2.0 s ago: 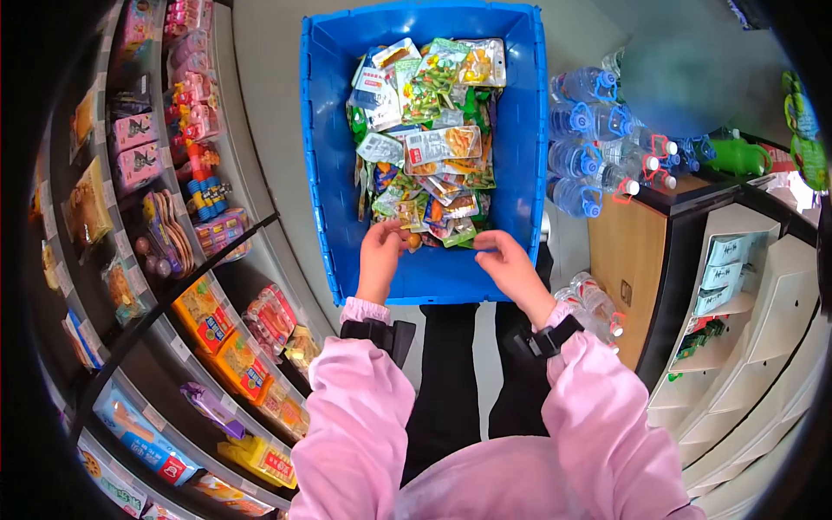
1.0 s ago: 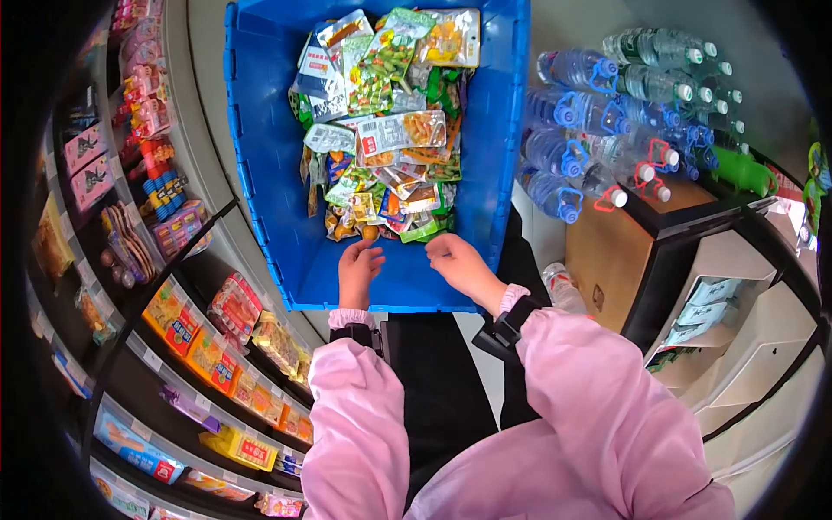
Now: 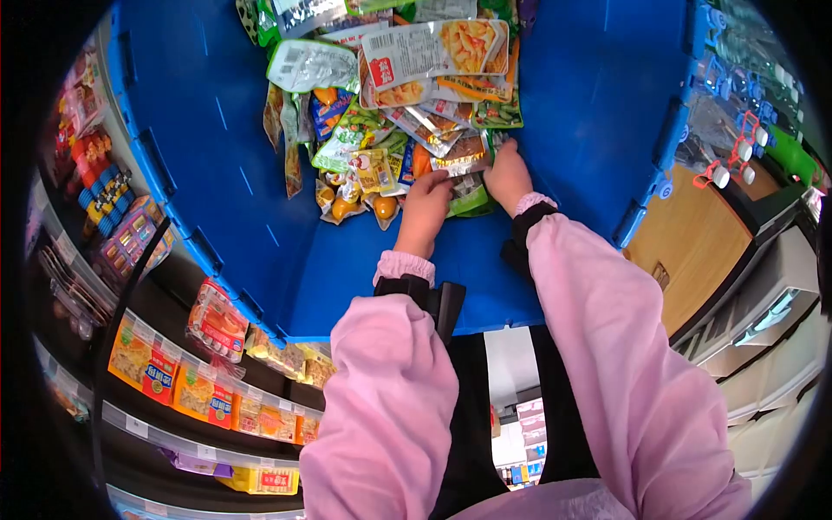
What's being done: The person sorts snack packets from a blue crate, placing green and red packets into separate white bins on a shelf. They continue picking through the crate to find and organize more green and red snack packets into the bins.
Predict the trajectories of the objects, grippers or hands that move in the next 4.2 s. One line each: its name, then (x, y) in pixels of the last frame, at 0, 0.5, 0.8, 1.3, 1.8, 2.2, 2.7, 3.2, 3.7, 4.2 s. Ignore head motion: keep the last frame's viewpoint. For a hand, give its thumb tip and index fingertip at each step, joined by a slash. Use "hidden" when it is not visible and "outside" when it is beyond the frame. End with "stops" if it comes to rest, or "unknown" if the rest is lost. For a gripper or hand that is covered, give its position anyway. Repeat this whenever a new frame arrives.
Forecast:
bright green snack pouch with clear window: (491, 146) (490, 142) (483, 141) (479, 144) (478, 161) (452, 62) (435, 65) (442, 79) (466, 154) (662, 454)
bright green snack pouches with white label: outside outside outside outside outside outside outside outside (537, 42) (637, 379)
left hand: (448, 185)/(449, 174) (454, 188)/(458, 178) (456, 184)/(458, 174) (454, 184)/(456, 173) (446, 158)/(446, 149) (426, 62)/(431, 55) (415, 62)/(416, 63) (422, 75)/(425, 75) (440, 149)/(430, 113) outside/(637, 398)
right hand: (482, 169)/(510, 143) (494, 158)/(505, 141) (491, 150)/(503, 136) (475, 155)/(497, 136) (479, 165)/(498, 137) (477, 23)/(465, 23) outside outside (567, 66)/(580, 58) (696, 443)/(707, 349)

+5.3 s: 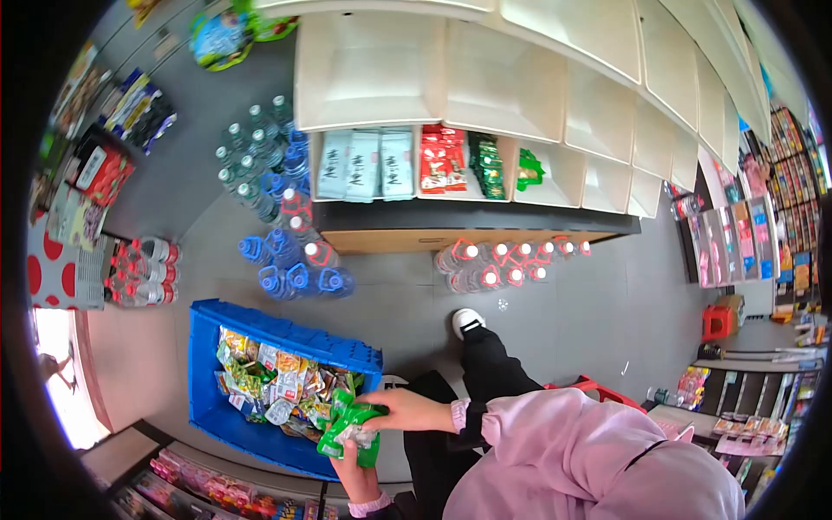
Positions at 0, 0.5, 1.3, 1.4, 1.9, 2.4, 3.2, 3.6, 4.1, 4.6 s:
bright green snack pouches with white label: (351, 429) (530, 256) (532, 181) (530, 182) (529, 179) (536, 172) (529, 171) stops
left hand: (349, 443)/(334, 423) (547, 246)/(533, 237) (541, 147)/(537, 146) (534, 145)/(531, 146) (536, 148)/(531, 150) (565, 170)/(551, 147) (534, 255)/(511, 230) (513, 264)/(494, 243) (494, 269)/(483, 251) (425, 314)/(417, 297)
right hand: (367, 427)/(357, 402) (559, 246)/(550, 237) (560, 164)/(559, 154) (561, 161)/(560, 152) (554, 156)/(553, 148) (566, 167)/(561, 165) (559, 244)/(552, 230) (541, 248)/(534, 235) (529, 259)/(518, 254) (473, 294)/(465, 288)

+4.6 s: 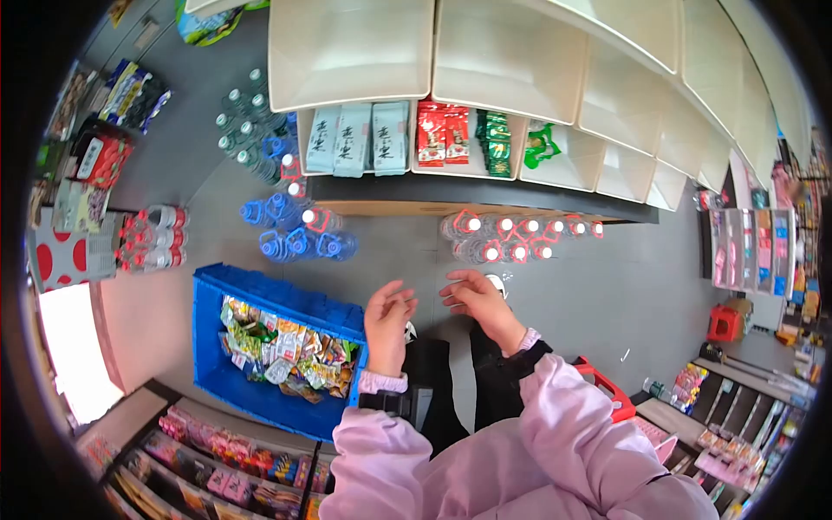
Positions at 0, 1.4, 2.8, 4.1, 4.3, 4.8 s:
left hand: (404, 302)/(398, 283) (332, 308)/(327, 295) (290, 425)/(289, 417) (296, 369)/(294, 361) (307, 369)/(307, 363) (312, 377)/(313, 372)
right hand: (454, 287)/(449, 277) (376, 278)/(373, 276) (303, 413)/(305, 408) (336, 350)/(335, 347) (344, 338)/(343, 329) (350, 333)/(351, 331)

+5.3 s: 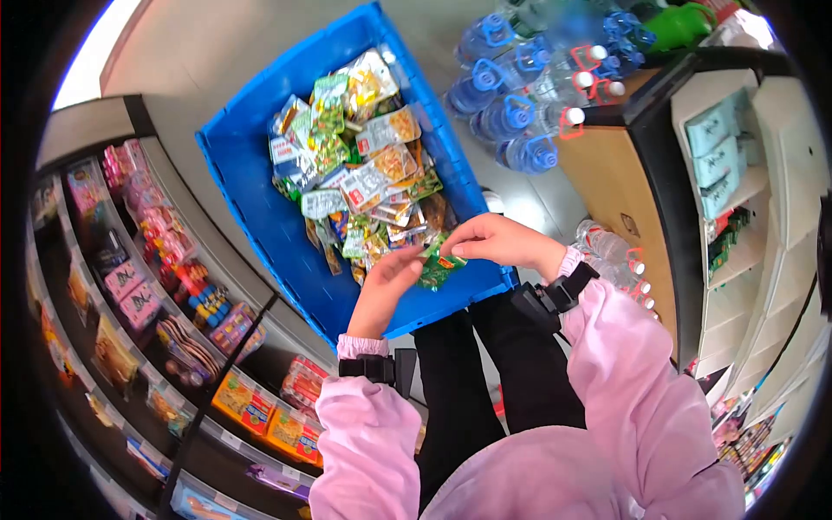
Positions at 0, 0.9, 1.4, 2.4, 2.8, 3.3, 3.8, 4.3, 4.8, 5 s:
small dark green snack packet: (438, 264) (672, 305) (722, 270) (719, 255) stops
left hand: (416, 266)/(420, 251) (674, 319)/(677, 303) (729, 273)/(729, 263) (723, 261)/(724, 253) (722, 266)/(723, 257) (721, 271)/(723, 264) (721, 280)/(725, 266) (704, 312)/(711, 293) (622, 304)/(634, 274) (571, 315)/(580, 289)
right hand: (456, 254)/(444, 253) (683, 322)/(679, 311) (729, 288)/(733, 279) (710, 291)/(713, 283) (709, 285)/(715, 277) (715, 298)/(724, 289) (714, 306)/(726, 294) (696, 335)/(710, 318) (642, 336)/(655, 305) (599, 333)/(604, 306)

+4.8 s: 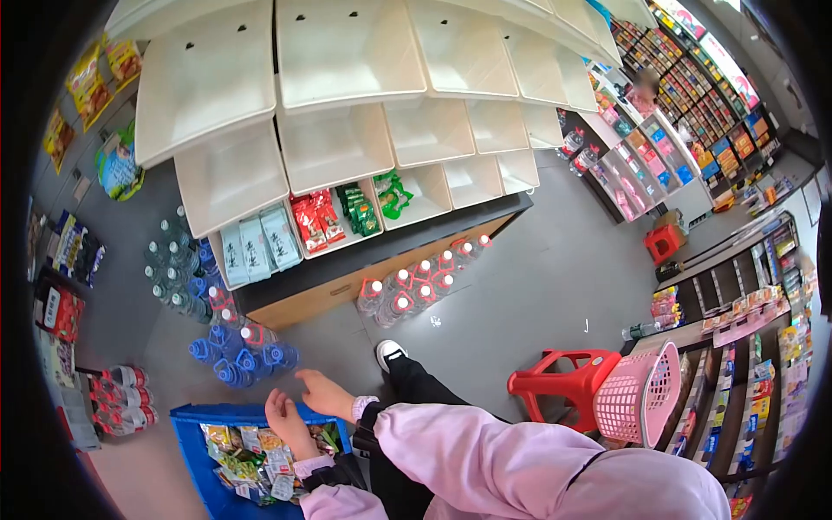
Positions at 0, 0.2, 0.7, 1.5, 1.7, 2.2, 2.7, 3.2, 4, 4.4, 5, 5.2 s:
left hand: (288, 400)/(274, 389) (287, 431)/(276, 422) (271, 469)/(261, 460) (286, 463)/(277, 457) (295, 468)/(285, 464) (312, 483)/(304, 480) (315, 493)/(309, 489) (316, 486)/(315, 484) (272, 477)/(272, 475) (242, 482)/(241, 478) (261, 479)/(261, 475) (255, 468)/(261, 465)
right hand: (307, 393)/(298, 373) (305, 417)/(296, 405) (285, 452)/(277, 441) (285, 440)/(282, 434) (290, 442)/(288, 438) (308, 453)/(306, 451) (314, 465)/(313, 463) (319, 467)/(318, 466) (298, 457)/(298, 456) (296, 459)/(295, 457) (252, 465)/(250, 459) (265, 467)/(266, 466)

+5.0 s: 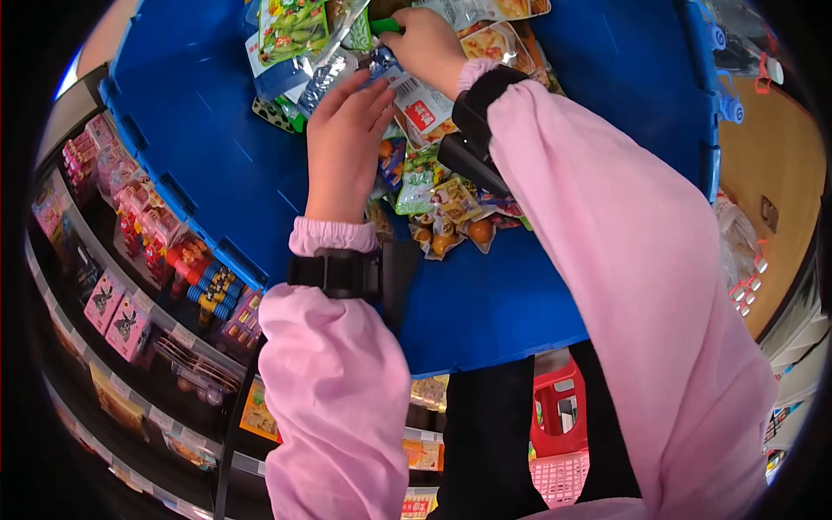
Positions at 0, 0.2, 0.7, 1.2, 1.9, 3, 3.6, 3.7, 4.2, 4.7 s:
bright green snack pouch with clear window: (382, 26) (388, 57) (373, 80) (366, 101) (372, 189) hidden hidden hidden hidden hidden
bright green snack pouches with clear windows: hidden (405, 30) (405, 30) (408, 70) (462, 85) hidden hidden hidden hidden hidden
left hand: (361, 88)/(367, 76) (394, 52)/(411, 65) (362, 76)/(375, 85) (345, 121)/(352, 112) (351, 219)/(357, 201) unknown
right hand: (378, 36)/(390, 22) (407, 79)/(409, 78) (426, 41)/(434, 29) (395, 55)/(416, 44) (483, 97)/(487, 103) unknown

